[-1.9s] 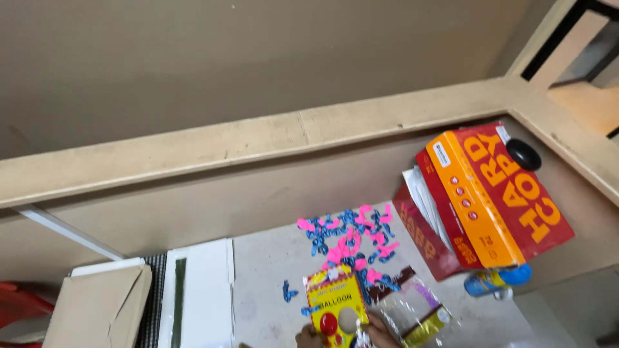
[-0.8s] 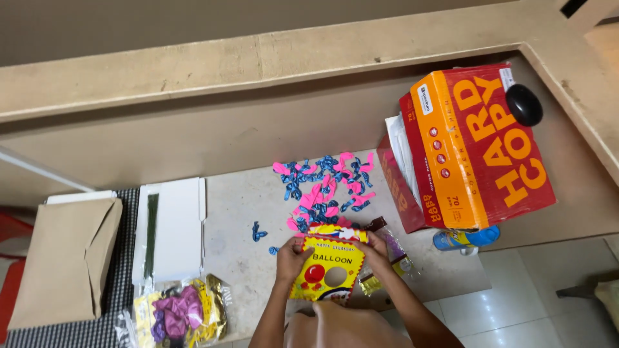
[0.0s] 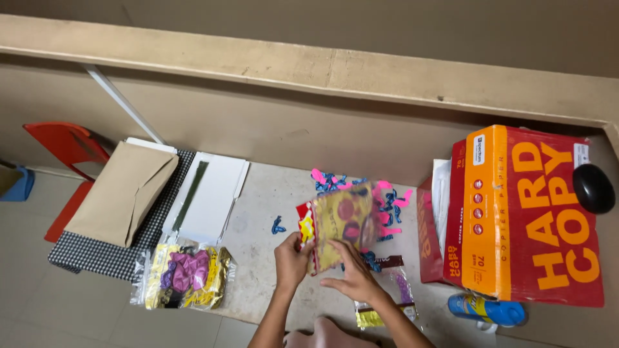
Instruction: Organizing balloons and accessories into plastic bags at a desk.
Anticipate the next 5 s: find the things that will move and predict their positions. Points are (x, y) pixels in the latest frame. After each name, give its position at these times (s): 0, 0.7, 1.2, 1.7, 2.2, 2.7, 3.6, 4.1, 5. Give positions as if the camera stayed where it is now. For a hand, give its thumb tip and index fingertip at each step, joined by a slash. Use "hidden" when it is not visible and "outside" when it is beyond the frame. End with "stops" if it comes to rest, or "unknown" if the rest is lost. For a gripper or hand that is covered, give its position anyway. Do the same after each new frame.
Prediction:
yellow printed balloon bag: (339, 225) (306, 263) (297, 271) (295, 278) (296, 264) (304, 247) (289, 270) (289, 260) (254, 234)
left hand: (313, 241)/(307, 239) (315, 280)/(318, 262) (294, 288)/(292, 251) (284, 274)/(291, 269) (271, 253)/(277, 238) (244, 236)/(245, 222) (267, 260)/(262, 263) (249, 268)/(240, 268) (248, 259)/(259, 232)
right hand: (322, 283)/(330, 240) (323, 264)/(319, 252) (302, 268)/(304, 258) (291, 268)/(299, 268) (312, 266)/(314, 256) (342, 268)/(346, 264) (302, 269)/(311, 285) (304, 267)/(309, 280) (316, 267)/(318, 266)

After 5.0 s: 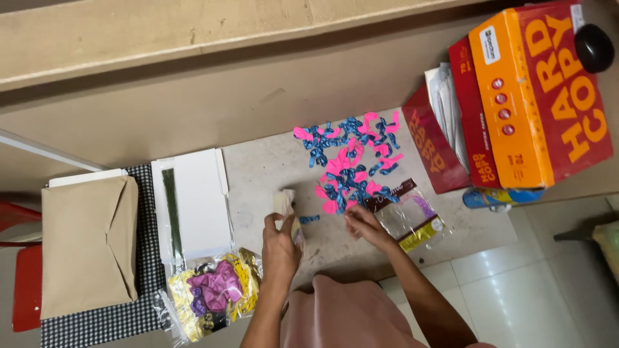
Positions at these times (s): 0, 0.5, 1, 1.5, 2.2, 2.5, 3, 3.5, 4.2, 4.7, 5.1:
yellow printed balloon bag: (287, 217) (281, 208) (287, 205) (312, 218) (277, 227) (272, 223) (279, 223) (293, 226) (260, 251) (254, 253) (259, 248)
bent blue balloon: (288, 201) (288, 201) (288, 201) (288, 201) (288, 201) (288, 201) (288, 201) (288, 201) (288, 201) (270, 194) hidden
small blue balloon: (309, 219) (309, 219) (309, 219) (309, 219) (309, 219) (309, 219) (309, 219) (303, 223) (296, 229) (275, 206) (282, 214)
bunch of blue balloons: hidden (359, 191) (359, 181) (312, 227) hidden hidden hidden hidden hidden hidden hidden
bunch of blue balloons: hidden hidden hidden hidden (346, 192) (343, 186) (341, 179) (292, 234) hidden hidden hidden
left hand: (293, 243)/(292, 212) (296, 235)/(298, 212) (301, 229)/(302, 205) (311, 234)/(309, 202) (275, 244)/(272, 207) (276, 248)/(278, 213) (287, 242)/(284, 211) (287, 242)/(282, 209) (257, 267)/(246, 232) (252, 271)/(239, 238) (257, 265)/(245, 231)
right hand: (347, 220)/(346, 218) (356, 209)/(354, 199) (355, 187)/(357, 182) (320, 228)/(314, 217) (340, 202)/(342, 193) (342, 209)/(337, 189) (338, 186)/(339, 181) (305, 236)/(292, 222) (300, 225)/(297, 218) (280, 211)/(272, 199) (300, 222)/(292, 220)

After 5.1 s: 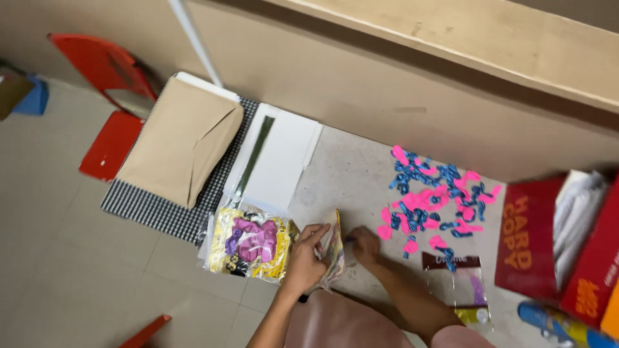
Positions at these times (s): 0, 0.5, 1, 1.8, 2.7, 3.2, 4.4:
yellow printed balloon bag: (333, 249) (369, 263) (369, 272) (366, 279) (369, 265) (374, 264) (372, 253)
small blue balloon: (355, 225) (385, 263) hidden hidden hidden hidden hidden
bunch of blue balloons: hidden hidden hidden hidden (413, 238) (443, 260) hidden
left hand: (323, 262)/(329, 227) (356, 269)/(374, 237) (353, 275)/(374, 244) (353, 282)/(370, 249) (353, 271)/(369, 236) (361, 269)/(377, 236) (359, 266)/(366, 231)
right hand: (357, 237)/(352, 231) (388, 266)/(391, 262) (388, 278)/(392, 263) outside (407, 241)/(416, 240) (429, 255)/(434, 260) (417, 226)/(418, 221)

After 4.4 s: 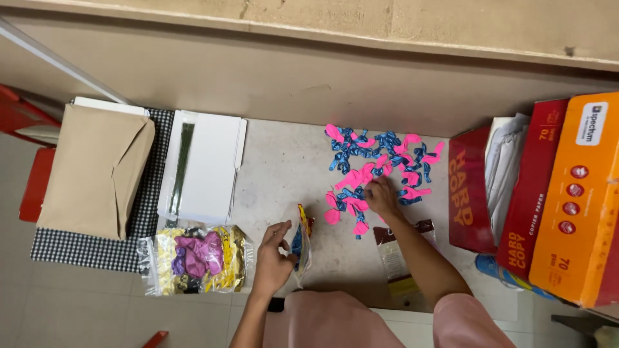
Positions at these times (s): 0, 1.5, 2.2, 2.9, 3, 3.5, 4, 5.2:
yellow printed balloon bag: (302, 244) (337, 249) (339, 240) (341, 247) (343, 250) (333, 254) (335, 255) (330, 256)
bunch of blue balloons: hidden hidden (382, 191) (343, 250) (337, 253) hidden hidden hidden
bunch of blue balloons: hidden hidden hidden (417, 245) (417, 245) (401, 224) (364, 215) (378, 223)
left hand: (291, 260)/(292, 223) (326, 263)/(331, 226) (325, 256)/(332, 218) (333, 259)/(338, 223) (332, 263)/(337, 226) (322, 269)/(327, 231) (323, 268)/(327, 231) (317, 270)/(321, 233)
right hand: (367, 193)/(367, 189) (361, 234)/(367, 220) (382, 191)/(387, 188) (347, 252)/(354, 242) (359, 243)/(363, 234) (399, 223)/(402, 217) (359, 217)/(365, 209) (379, 218)/(377, 211)

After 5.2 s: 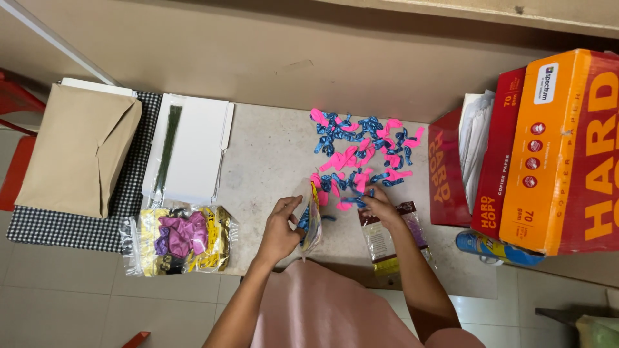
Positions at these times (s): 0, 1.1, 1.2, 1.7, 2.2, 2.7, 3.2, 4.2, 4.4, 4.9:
yellow printed balloon bag: (310, 218) (306, 218) (307, 218) (307, 219) (317, 219) (312, 218) (317, 222) (310, 208) (309, 208) (307, 204)
bunch of blue balloons: (360, 200) (349, 197) (352, 198) (359, 197) (359, 194) (375, 184) (320, 213) (304, 212) hidden hidden
bunch of blue balloons: hidden hidden hidden hidden hidden hidden hidden hidden (344, 180) (365, 163)
left hand: (299, 232)/(302, 197) (296, 233)/(299, 198) (295, 233)/(298, 198) (298, 233)/(299, 197) (308, 233)/(312, 196) (303, 234)/(304, 197) (310, 232)/(313, 197) (301, 227)/(305, 191) (298, 224)/(302, 188) (299, 219)/(301, 182)
right hand: (361, 196)/(360, 191) (346, 211)/(347, 204) (352, 205)/(355, 196) (359, 203)/(363, 195) (357, 199)/(356, 198) (372, 192)/(372, 187) (330, 221)/(332, 211) (344, 178)/(345, 172) (338, 184)/(343, 175) (357, 179)/(360, 177)

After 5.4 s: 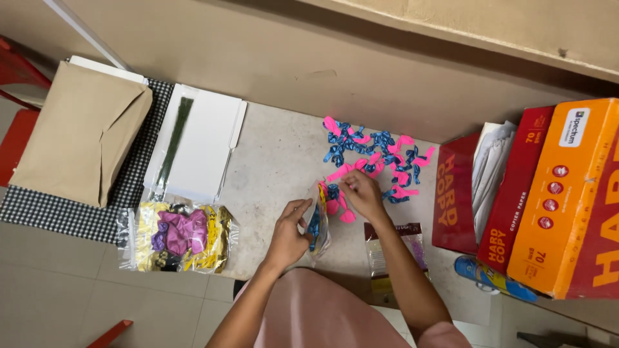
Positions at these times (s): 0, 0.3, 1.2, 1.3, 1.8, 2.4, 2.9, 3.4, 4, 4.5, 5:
yellow printed balloon bag: (318, 222) (309, 215) (317, 212) (319, 210) (318, 210) (324, 221) (323, 229) (312, 219) (298, 195) (307, 200) (303, 209)
bunch of blue balloons: (333, 191) (327, 189) (315, 218) (316, 216) (316, 215) hidden hidden hidden hidden hidden hidden
bunch of blue balloons: (395, 197) (395, 197) (395, 197) (395, 197) (388, 180) (339, 231) (333, 254) (306, 225) hidden hidden hidden
bunch of blue balloons: hidden hidden hidden hidden hidden hidden hidden (361, 162) (330, 157) (303, 209) (298, 216)
left hand: (306, 237)/(312, 199) (298, 234)/(302, 196) (304, 228)/(312, 190) (306, 227)/(312, 189) (304, 227)/(310, 189) (310, 236)/(318, 198) (314, 241)/(320, 205) (300, 237)/(306, 197) (288, 212)/(292, 175) (302, 213)/(305, 178) (295, 224)/(297, 189)
right hand: (340, 185)/(343, 182) (327, 192)/(330, 186) (374, 173)/(373, 170) (383, 173)/(385, 168) (383, 190)/(385, 189) (335, 224)/(337, 207) (333, 233)/(335, 224) (339, 165)/(341, 165) (331, 159)/(334, 157) (316, 211)/(314, 201) (312, 217)/(307, 202)

